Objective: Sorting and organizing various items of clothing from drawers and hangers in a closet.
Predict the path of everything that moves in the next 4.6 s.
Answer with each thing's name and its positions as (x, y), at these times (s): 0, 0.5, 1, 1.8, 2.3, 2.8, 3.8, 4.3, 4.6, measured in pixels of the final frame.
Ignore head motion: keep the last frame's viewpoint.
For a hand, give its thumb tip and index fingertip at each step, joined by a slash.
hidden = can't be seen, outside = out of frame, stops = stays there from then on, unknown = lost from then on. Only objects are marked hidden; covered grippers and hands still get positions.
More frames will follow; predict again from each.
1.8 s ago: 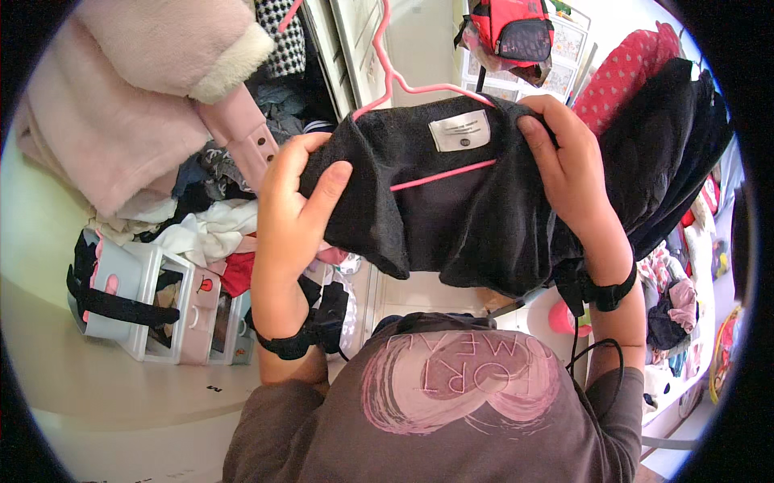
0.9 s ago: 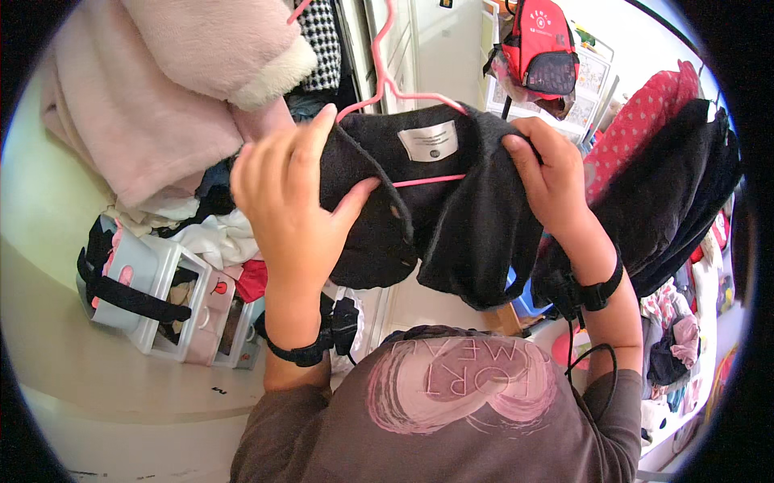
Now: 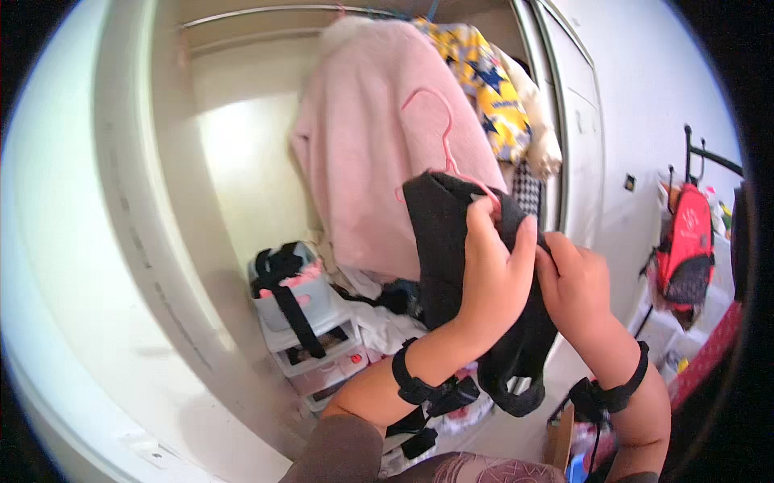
dark gray vest on pink hanger: (466, 272) (357, 164) (321, 124) (302, 131) (320, 143) (314, 150) hidden hidden (310, 133)
pink fur coat: (375, 145) (375, 145) (375, 145) (375, 145) (375, 145) (375, 145) (348, 181) (329, 182) (394, 214)
left hand: (528, 219)/(502, 200) (323, 38)/(324, 44) (292, 25)/(289, 30) (313, 168)/(297, 159) (362, 203)/(333, 195) (304, 209)/(284, 211) (284, 316)/(281, 287) (272, 317)/(288, 282) (395, 296)/(413, 280)
right hand: (533, 250)/(543, 242) (553, 301)/(552, 288) (617, 420)/(614, 423) (574, 378)/(575, 379) (534, 380)/(534, 385) (561, 394)/(563, 399) (563, 392)/(565, 394) (545, 389)/(547, 392) (547, 382)/(544, 382)

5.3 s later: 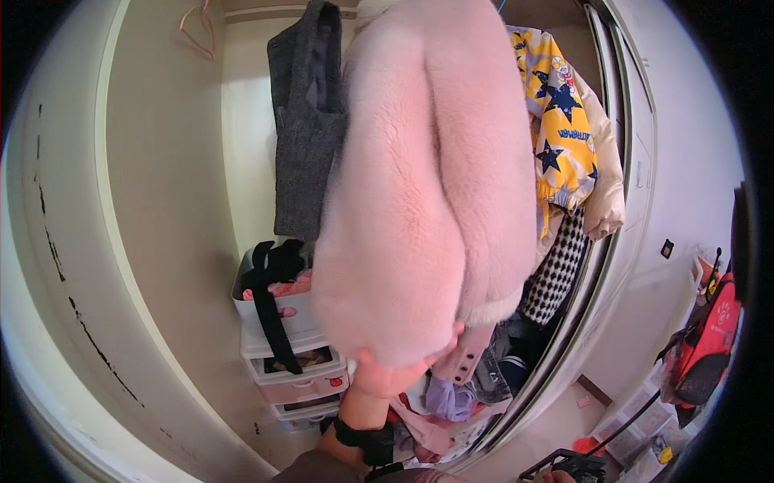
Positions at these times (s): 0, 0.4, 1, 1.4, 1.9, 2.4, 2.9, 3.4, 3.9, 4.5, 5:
pink fur coat: (417, 181) (473, 177) (440, 250) stops
pink jacket with buttoned cuffs: (466, 353) (505, 326) (507, 311) (493, 324) (499, 332) (469, 349) stops
long black sock: (273, 324) (273, 324) (273, 324) (273, 324) (273, 324) (273, 323) (241, 239) hidden hidden hidden hidden
gray plastic basket: (281, 302) (281, 302) (281, 302) (281, 302) (281, 302) (281, 302) (281, 302) (282, 306) (292, 365) (306, 364) (292, 360)
black ruffled garment: (278, 260) (278, 260) (278, 260) (278, 260) (278, 260) (278, 260) (278, 260) (278, 260) (278, 260) (300, 344) (299, 378)
left hand: (372, 342)/(412, 294) (498, 349)/(486, 315) (506, 339)/(496, 309) (498, 346)/(482, 317) (516, 361)/(499, 329) (304, 349)/(284, 344) (248, 255)/(233, 248) (297, 309)/(284, 283) (336, 402)/(322, 390) (334, 435)/(337, 421) (331, 414)/(338, 396)
right hand: (549, 475)/(551, 476) (543, 478)/(544, 477) (545, 481)/outside (537, 474)/(535, 477) (541, 478)/(539, 480) outside (524, 473)/(524, 475) (523, 466)/(525, 467) (483, 389)/(482, 386) (346, 316)/(311, 307) (359, 416)/(337, 408)

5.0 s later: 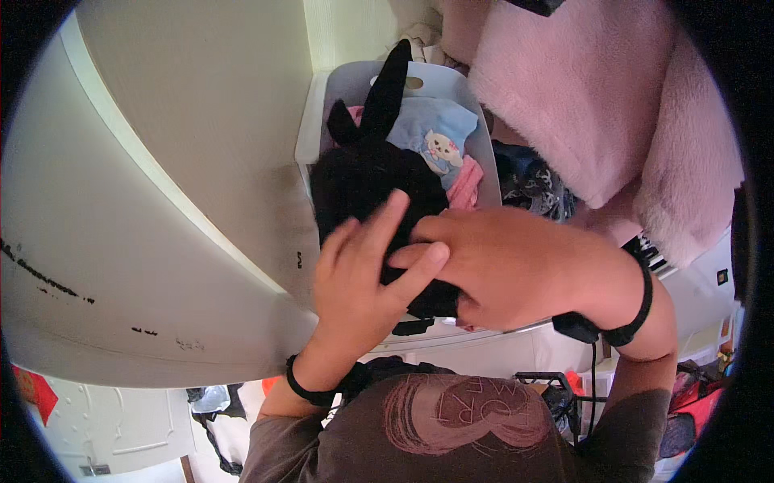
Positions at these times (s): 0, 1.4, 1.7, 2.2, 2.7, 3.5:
black ruffled garment: (375, 199) (387, 221) (393, 248) (392, 252) (409, 309) (407, 312)
light blue garment: (433, 135) (433, 135) (433, 135) (402, 151) (411, 239) (414, 234)
pink dotted pants: (372, 72) (372, 72) (372, 72) (372, 72) (372, 72) (462, 88)
pink top: (466, 184) (466, 184) (466, 184) (466, 184) (466, 184) (486, 153)
left hand: (417, 265)/(443, 245) (392, 282)/(431, 250) (390, 268)/(419, 245) (385, 283)/(405, 255) (379, 277)/(398, 240) (376, 283)/(397, 248)
right hand: (462, 282)/(431, 260) (430, 204)/(391, 159) (441, 259)/(416, 255) (435, 121)/(422, 99) (444, 182)/(418, 154) outside

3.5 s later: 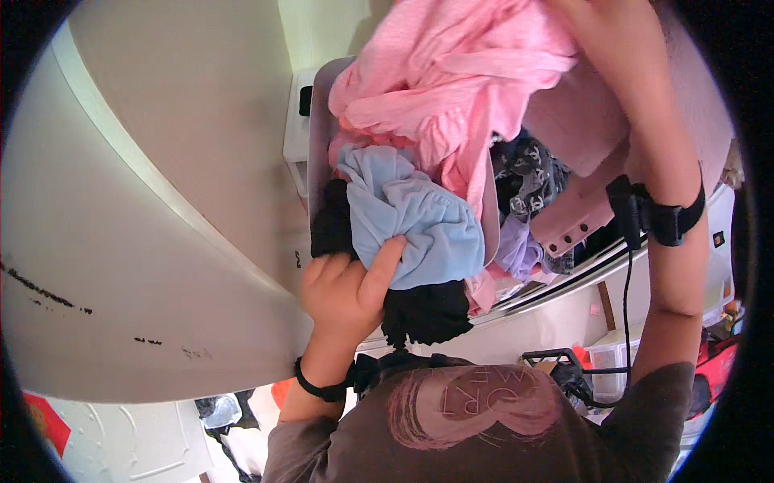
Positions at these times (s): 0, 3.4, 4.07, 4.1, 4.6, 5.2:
gray plastic basket: (399, 169) (357, 70) stops
pink dotted pants: (447, 72) hidden outside outside hidden hidden

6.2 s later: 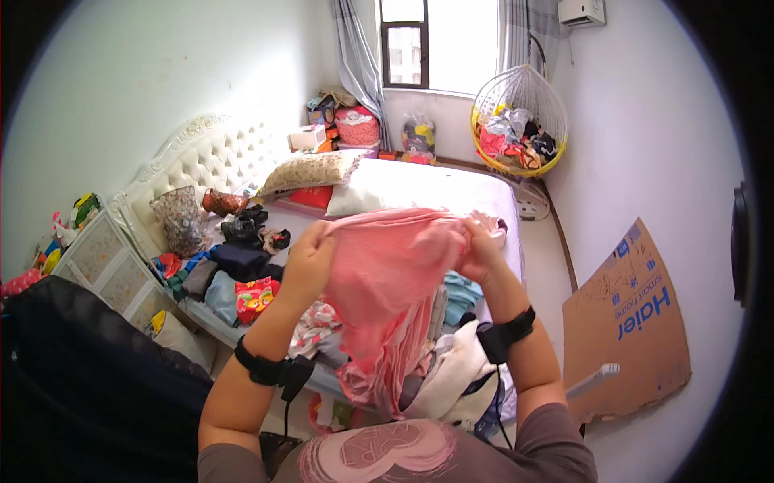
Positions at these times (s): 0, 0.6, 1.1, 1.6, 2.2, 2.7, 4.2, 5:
pink dotted pants: (387, 272) (343, 281) (305, 267) (308, 269) (353, 286) (344, 305) (378, 316) (361, 398)
pink top: (387, 362) (332, 403) stops
left hand: (329, 241)/(335, 237) (320, 222)/(327, 225) (276, 166)/(284, 172) (258, 167)/(268, 173) (171, 225)/(177, 224) (226, 275)/(211, 264) (372, 345)/(367, 333) (332, 390)/(320, 374)
right hand: (450, 217)/(432, 217) (412, 257)/(408, 255) (387, 347)/(377, 323) (374, 315)/(370, 302) (420, 211)/(410, 215) (391, 219)/(387, 228) (377, 258)/(369, 261) (355, 348)/(353, 334)

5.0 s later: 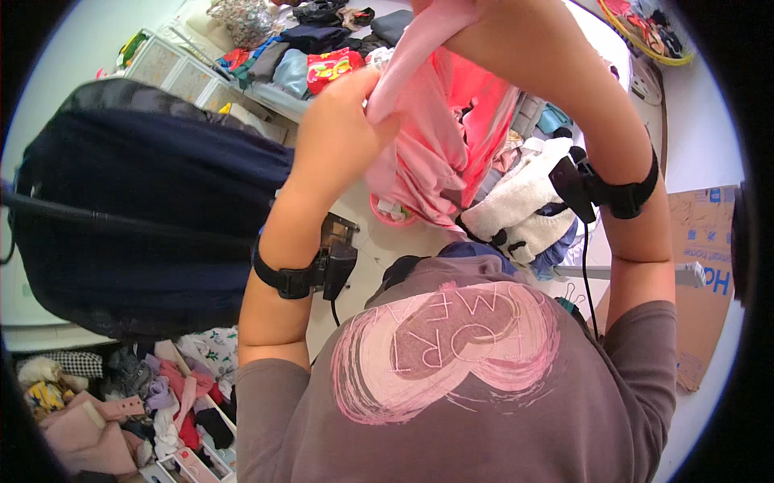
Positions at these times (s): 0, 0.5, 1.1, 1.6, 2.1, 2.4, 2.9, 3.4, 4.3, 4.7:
pink dotted pants: (435, 121) (328, 228) (259, 363) (293, 347) (290, 335) (326, 343) (332, 318) (312, 311) (326, 314) (306, 307)
left hand: (399, 116)/(388, 94) (176, 213)/(176, 199) (133, 321)/(127, 308) (236, 346)/(224, 344) (200, 323)/(196, 331) (270, 351)/(262, 331) (270, 302)/(265, 291) (274, 325)/(251, 298) (275, 264)/(274, 251) (290, 295)/(255, 268)

